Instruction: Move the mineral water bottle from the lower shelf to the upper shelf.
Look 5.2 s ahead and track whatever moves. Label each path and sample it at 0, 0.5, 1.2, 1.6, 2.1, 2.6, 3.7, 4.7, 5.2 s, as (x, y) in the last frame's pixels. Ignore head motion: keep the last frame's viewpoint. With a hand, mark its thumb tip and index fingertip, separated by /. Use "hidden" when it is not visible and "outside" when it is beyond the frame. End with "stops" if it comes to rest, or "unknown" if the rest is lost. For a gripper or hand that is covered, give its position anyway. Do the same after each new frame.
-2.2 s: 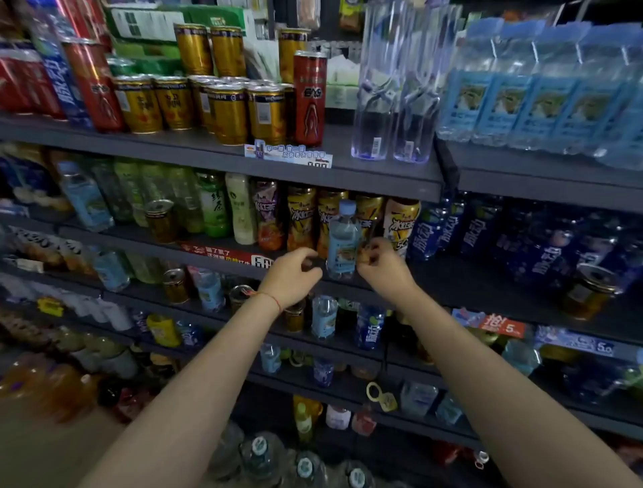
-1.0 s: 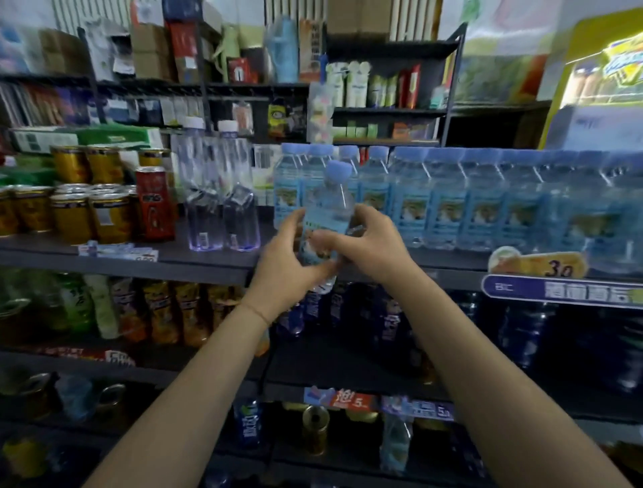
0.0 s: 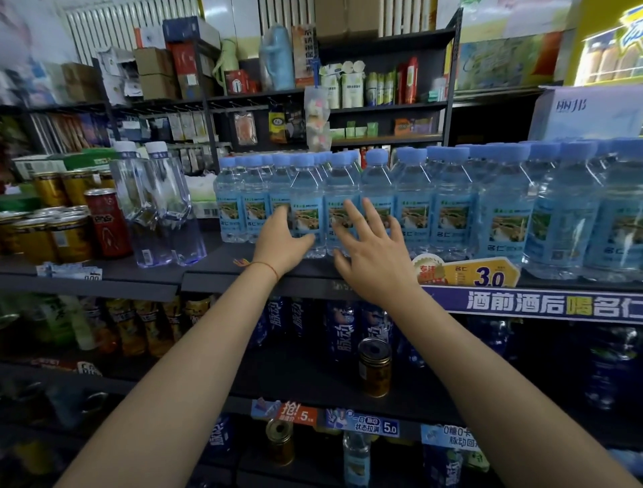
gold soda can: (375, 367) (375, 367) (347, 373) (120, 420) outside outside outside stops
gold soda can: (5, 335) (5, 335) (5, 335) (5, 335) (5, 335) (5, 335) (5, 335) outside outside
left hand: (313, 230)/(292, 209) (289, 281)/(291, 284) (307, 368)/(312, 369) (116, 388)/(144, 390) outside outside outside outside outside
right hand: (334, 247)/(337, 220) (331, 306)/(332, 307) (332, 369)/(348, 357) (138, 367)/(130, 385) outside outside outside outside outside

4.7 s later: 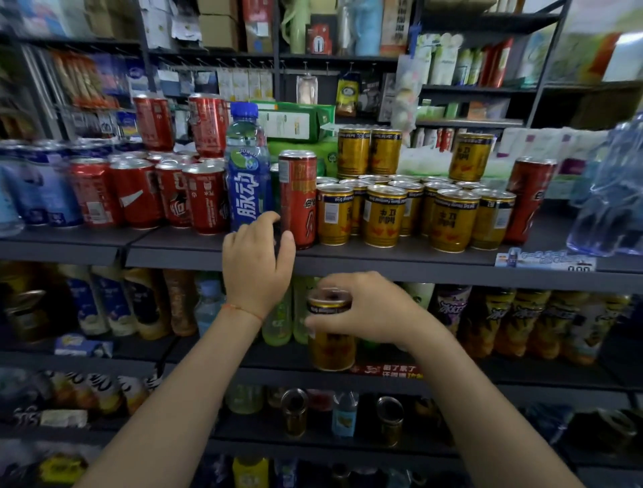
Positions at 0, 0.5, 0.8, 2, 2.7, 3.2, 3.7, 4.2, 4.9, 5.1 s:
gold soda can: (332, 330) (391, 126) (334, 145) (325, 153) stops
small water bottle with blue cap and label: (209, 306) (209, 306) (209, 306) hidden (211, 321) (111, 407) (339, 409) outside outside outside
left hand: (287, 230)/(279, 221) (357, 217)/(351, 176) (354, 217)/(349, 188) (261, 252)/(264, 263) (132, 354)/(143, 356) (97, 373)/(135, 379) (361, 396)/(362, 379) outside outside outside
right hand: (304, 320)/(316, 300) (371, 120)/(401, 92) (321, 139)/(340, 117) (322, 166)/(317, 174) (180, 334)/(209, 321) (138, 355)/(125, 385) (319, 445)/(328, 402) outside outside outside

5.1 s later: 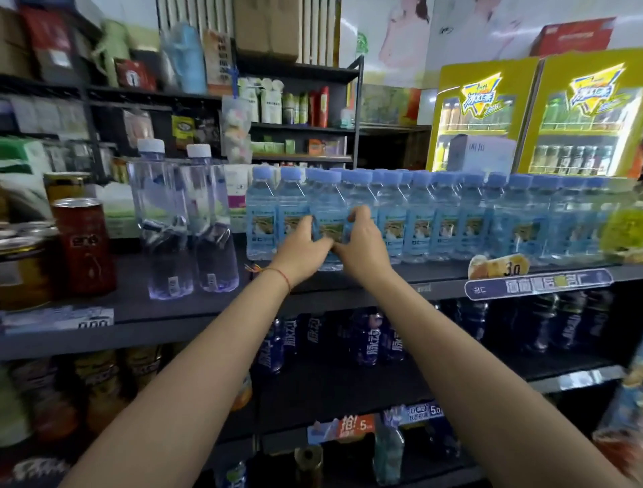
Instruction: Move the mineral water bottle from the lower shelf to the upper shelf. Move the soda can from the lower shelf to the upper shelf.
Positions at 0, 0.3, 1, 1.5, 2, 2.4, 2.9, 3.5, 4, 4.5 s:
small water bottle with blue cap and label: (388, 452) (388, 452) (388, 452) (391, 446) (398, 463) (424, 483) (370, 274) (305, 217) (298, 219) (297, 219)
left hand: (333, 235)/(316, 213) (331, 234)/(314, 210) (361, 396)/(367, 417) (397, 463)/(381, 446) (401, 483)/(391, 462) (377, 457)/(383, 458) (385, 317)/(351, 283) (327, 237)/(300, 234) (307, 248)/(290, 236) (317, 283)/(317, 288)
right hand: (330, 239)/(347, 221) (342, 236)/(350, 229) (403, 391)/(398, 388) (395, 459)/(395, 435) (392, 478)/(392, 450) outside/(405, 468) (381, 290)/(358, 245) (333, 251)/(330, 230) (335, 261)/(331, 235) (354, 287)/(349, 291)

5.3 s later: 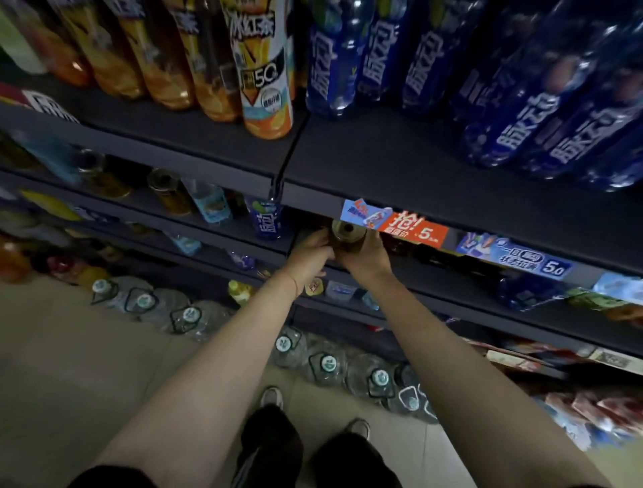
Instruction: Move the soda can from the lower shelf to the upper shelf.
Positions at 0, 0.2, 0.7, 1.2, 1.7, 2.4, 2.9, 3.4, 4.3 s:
gold soda can: (348, 235) (344, 241) (300, 287) (47, 221) hidden outside outside outside outside
left hand: (336, 253)/(338, 229) (323, 271)/(330, 241) (324, 276)/(314, 282) outside/(54, 186) unknown
right hand: (331, 246)/(346, 231) (327, 249)/(344, 239) (312, 244)/(312, 281) outside/(26, 180) unknown

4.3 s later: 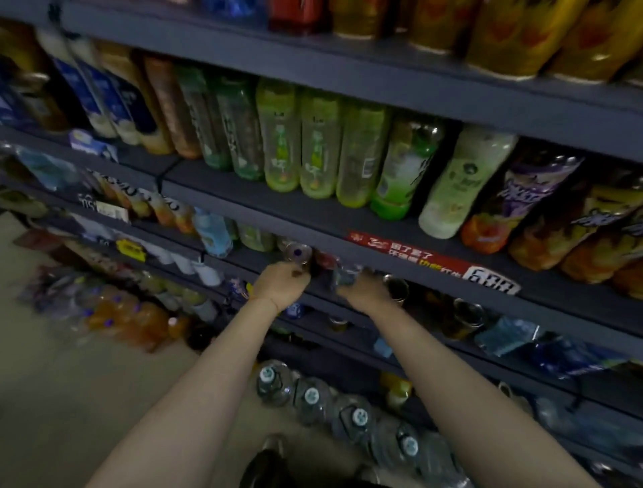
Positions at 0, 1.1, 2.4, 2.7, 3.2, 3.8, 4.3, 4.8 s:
small water bottle with blue cap and label: (347, 276) (355, 350) hidden outside outside outside hidden hidden
left hand: (302, 275)/(295, 291) (360, 326)/(361, 321) outside outside outside outside (448, 384)/(458, 391) (378, 323)/(380, 317)
right hand: (336, 287)/(346, 282) (344, 300)/(345, 309) unknown

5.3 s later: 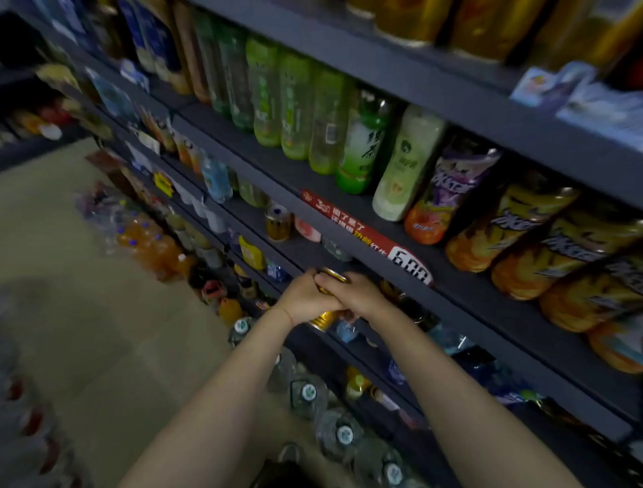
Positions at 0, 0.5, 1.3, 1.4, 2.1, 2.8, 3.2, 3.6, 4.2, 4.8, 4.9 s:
gold soda can: (328, 300) (416, 59) outside outside outside hidden hidden hidden outside stops
gold soda can: (278, 221) (278, 221) (278, 221) (278, 221) (278, 221) (279, 220) (279, 219) (275, 231) (211, 133) outside outside
left hand: (350, 305)/(340, 295) (419, 117)/(401, 19) outside outside outside (215, 198)/(216, 212) (260, 228)/(259, 208) (258, 231)/(269, 222) (171, 69)/(182, 96) outside outside
right hand: (315, 275)/(326, 291) (349, 98)/(407, 23) outside outside outside (242, 203)/(241, 216) (265, 231)/(284, 219) (251, 237)/(274, 224) (158, 98)/(182, 96) outside outside

